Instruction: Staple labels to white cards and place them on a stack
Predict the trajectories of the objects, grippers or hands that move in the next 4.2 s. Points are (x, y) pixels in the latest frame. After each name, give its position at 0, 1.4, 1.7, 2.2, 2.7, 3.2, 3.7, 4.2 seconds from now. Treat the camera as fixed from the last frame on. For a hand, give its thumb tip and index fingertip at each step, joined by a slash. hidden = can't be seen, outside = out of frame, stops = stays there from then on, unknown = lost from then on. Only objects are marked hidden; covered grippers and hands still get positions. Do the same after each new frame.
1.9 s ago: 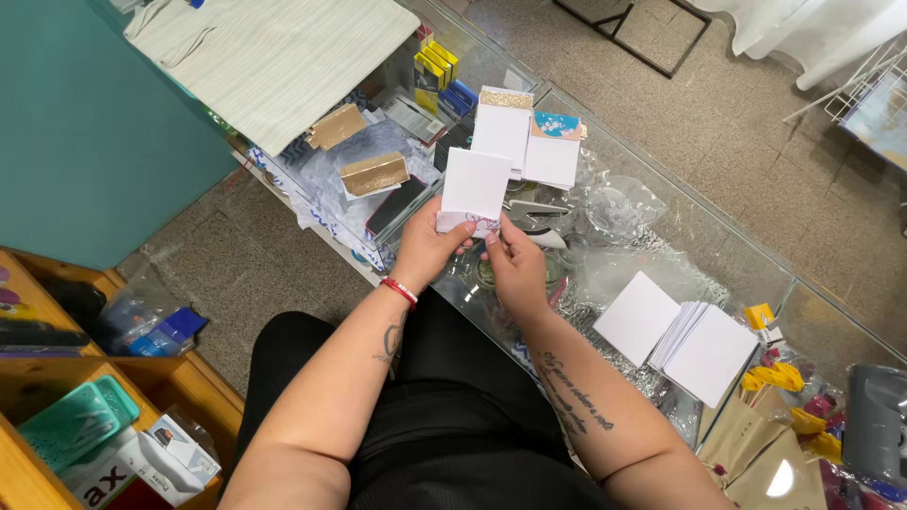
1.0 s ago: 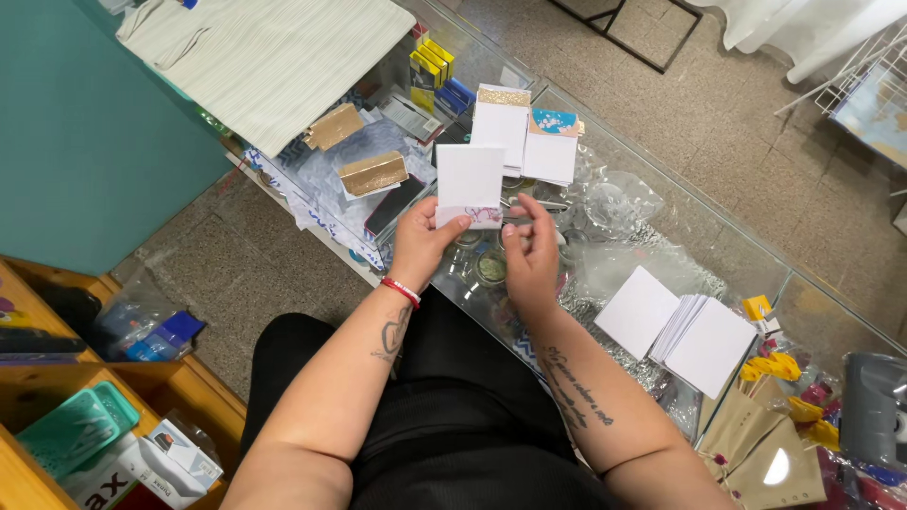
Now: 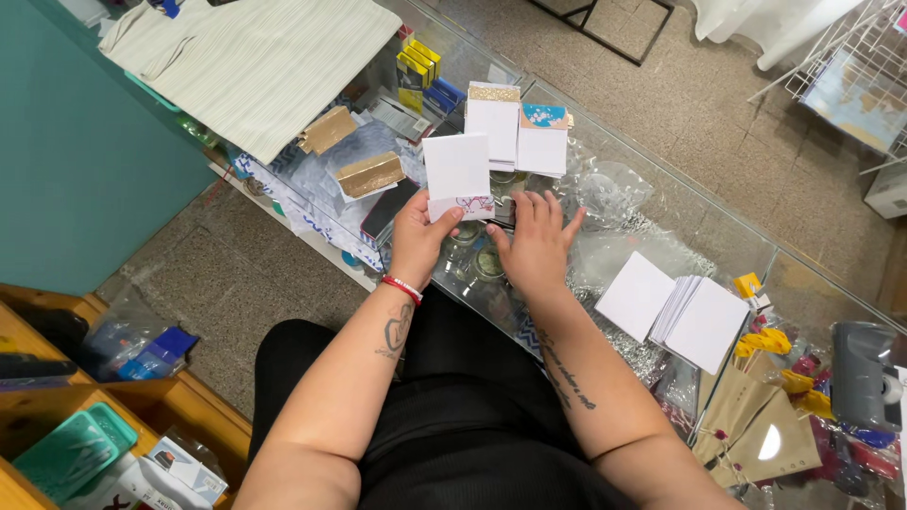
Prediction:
white cards with pink floral label: (458, 177) (440, 165) (463, 164) (477, 165) stops
black and silver stapler: (506, 215) (504, 223) (521, 224) (530, 226) stops
left hand: (463, 206)/(453, 196) (463, 195)/(446, 188) (475, 193)/(465, 189) (482, 194)/(475, 191) (487, 193)/(480, 190) (488, 193)/(480, 188) (492, 197)/(483, 194) (497, 204)/(488, 201)
right hand: (491, 231)/(516, 196) (479, 243)/(499, 213) (480, 236)/(503, 219) (491, 232)/(506, 220) (493, 230)/(505, 223) (489, 230)/(502, 235) (491, 230)/(506, 240) (492, 230)/(508, 239)

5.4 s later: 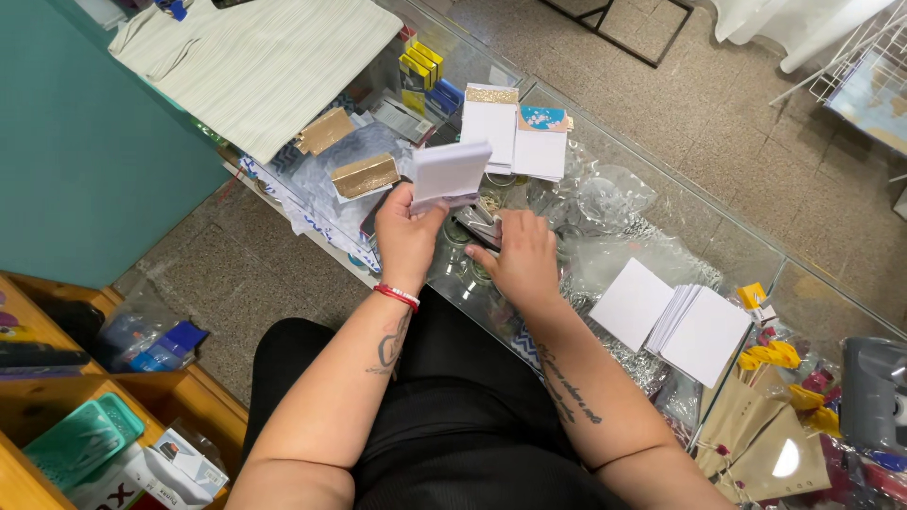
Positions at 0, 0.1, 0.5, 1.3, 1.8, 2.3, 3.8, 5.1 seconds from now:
white cards with pink floral label: (451, 176) (453, 171) (462, 183) (463, 193) (467, 226) (487, 197) (545, 141) (545, 141)
black and silver stapler: (479, 227) (477, 231) (477, 239) (510, 214) stops
left hand: (442, 204)/(435, 196) (444, 207)/(436, 200) (456, 214)/(445, 205) (440, 203)/(437, 198) (438, 209)/(443, 204) (421, 194)/(433, 179) (488, 259)/(500, 242) (485, 262)/(497, 254)
right hand: (469, 254)/(499, 223) (470, 259)/(498, 226) (468, 259)/(496, 225) (472, 235)/(508, 203) (497, 226)/(511, 188) (523, 207)/(523, 183) (647, 294)/(652, 261) (647, 303)/(658, 280)

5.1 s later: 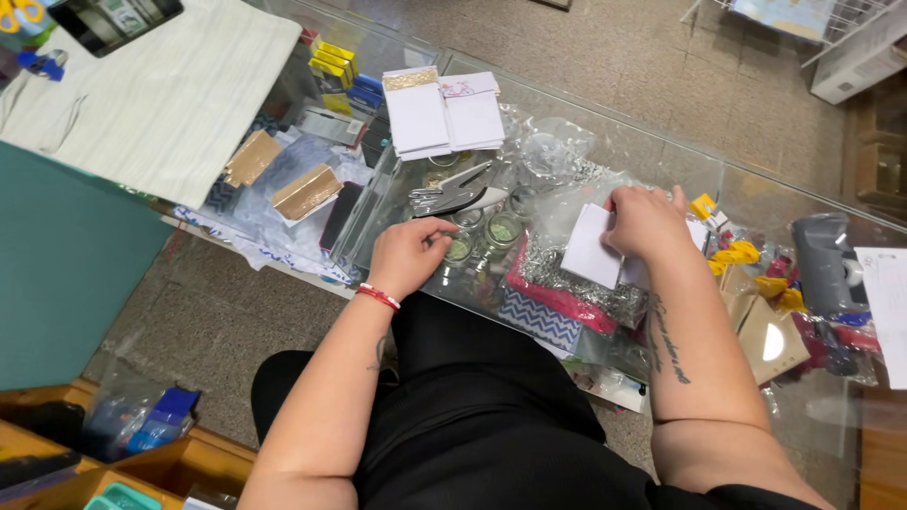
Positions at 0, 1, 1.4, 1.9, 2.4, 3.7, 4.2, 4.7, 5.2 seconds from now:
small bunch of plain white cards: (594, 246) (531, 244) (433, 223) (421, 228) (421, 223) stops
gold glitter label: (306, 191) (306, 191) (306, 191) (306, 191) (306, 191) (317, 186) (320, 185) (316, 180) (313, 158)
left hand: (444, 244)/(453, 233) (467, 259)/(471, 229) (431, 234)/(436, 220) (420, 233)/(424, 223) (420, 233)/(421, 220) (310, 197)/(305, 191) (322, 206)/(309, 179) (324, 198)/(305, 169) (327, 177)/(300, 150)
right hand: (607, 240)/(611, 216) (544, 232)/(537, 220) (443, 227)/(436, 192) (438, 225)/(428, 216) stops

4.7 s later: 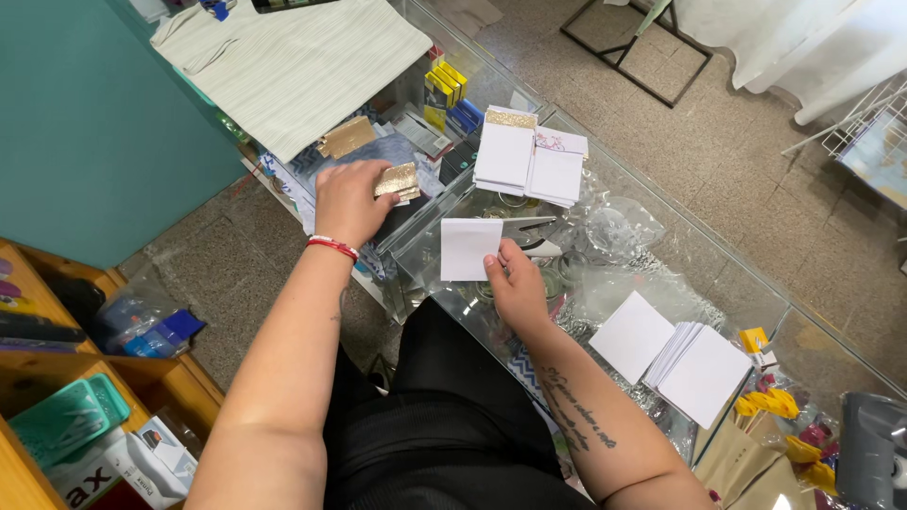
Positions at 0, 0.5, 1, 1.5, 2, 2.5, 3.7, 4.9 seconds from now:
small bunch of plain white cards: (471, 249) (471, 251) (468, 251) (466, 264) (465, 266) (466, 266) (481, 216) (481, 214)
gold glitter label: (395, 178) (402, 159) (442, 179) (460, 227) (465, 235) (469, 235) (460, 244) (473, 251)
left hand: (396, 197)/(390, 166) (408, 180)/(395, 148) (434, 175)/(436, 166) (463, 248)/(464, 215) (468, 258)/(465, 233) (462, 240)/(462, 238) (463, 244)/(450, 230) (469, 243)/(466, 242)

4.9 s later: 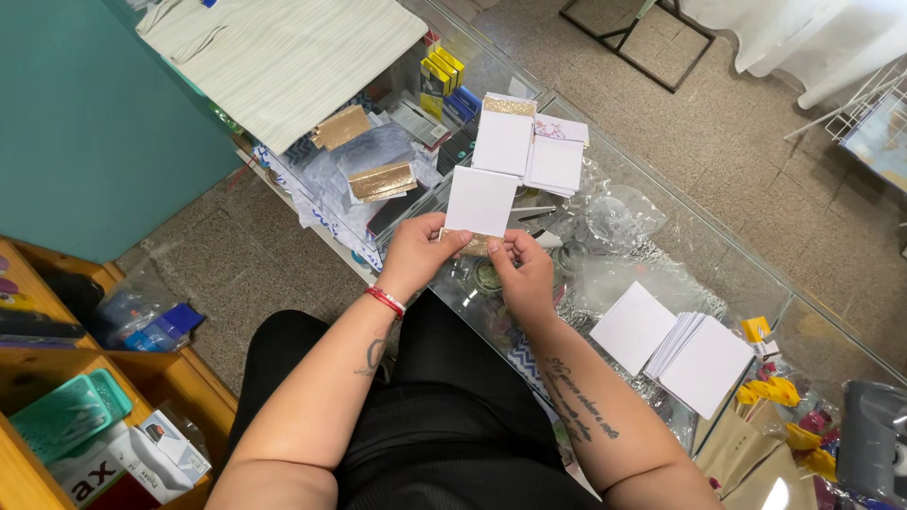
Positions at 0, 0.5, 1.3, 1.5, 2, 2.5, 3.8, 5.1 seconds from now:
black and silver stapler: (529, 224) (529, 224) (498, 236) (493, 238) (481, 240) (474, 244) (490, 252) (499, 253)
small bunch of plain white cards: (480, 205) (457, 190) (456, 184) (455, 183) (438, 173) (423, 169) (454, 190) (461, 195)
gold glitter label: (472, 244) (463, 228) (464, 223) (463, 223) (454, 208) (447, 205) (485, 222) (490, 227)
left hand: (468, 235)/(465, 235) (455, 218)/(452, 218) (451, 209)/(453, 204) (450, 208)/(451, 205) (440, 198)/(441, 191) (431, 195)/(433, 189) (467, 222)/(463, 214) (468, 241)/(474, 241)
right hand: (493, 241)/(489, 238) (495, 247)/(504, 220) (489, 257)/(520, 219) (487, 256)/(522, 217) (477, 261)/(508, 228) (467, 262)/(493, 233) (480, 263)/(505, 261) (489, 263)/(510, 269)

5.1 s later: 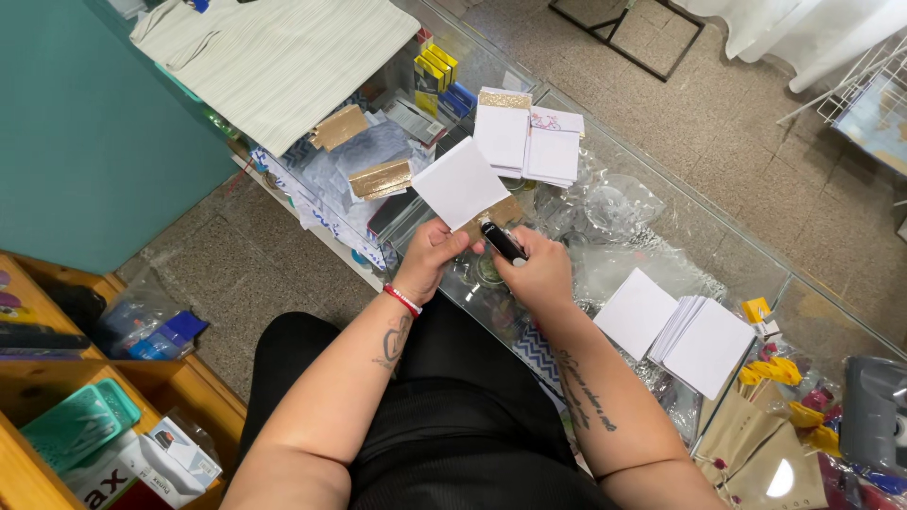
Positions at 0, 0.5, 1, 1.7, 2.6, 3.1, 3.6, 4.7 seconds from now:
black and silver stapler: (503, 242) (499, 241) (495, 240) (484, 245) (477, 246) (492, 251) stops
small bunch of plain white cards: (462, 187) (456, 191) (443, 176) (459, 175) (458, 170) (485, 183) (501, 219) (555, 149)
gold glitter label: (492, 218) (490, 218) (473, 206) (468, 214) (468, 205) (451, 205) (487, 219) (559, 118)
left hand: (471, 232)/(477, 233) (472, 232)/(473, 227) (460, 214)/(462, 221) (470, 216)/(463, 214) (463, 212)/(463, 213) (463, 212)/(449, 213) (472, 222)/(476, 219) (480, 225)/(473, 228)
right hand: (492, 254)/(513, 259) (495, 258)/(513, 254) (494, 254)/(511, 242) (473, 276)/(503, 238) (472, 275)/(498, 232) (473, 264)/(507, 215) (522, 227)/(515, 219) (573, 165)/(590, 162)

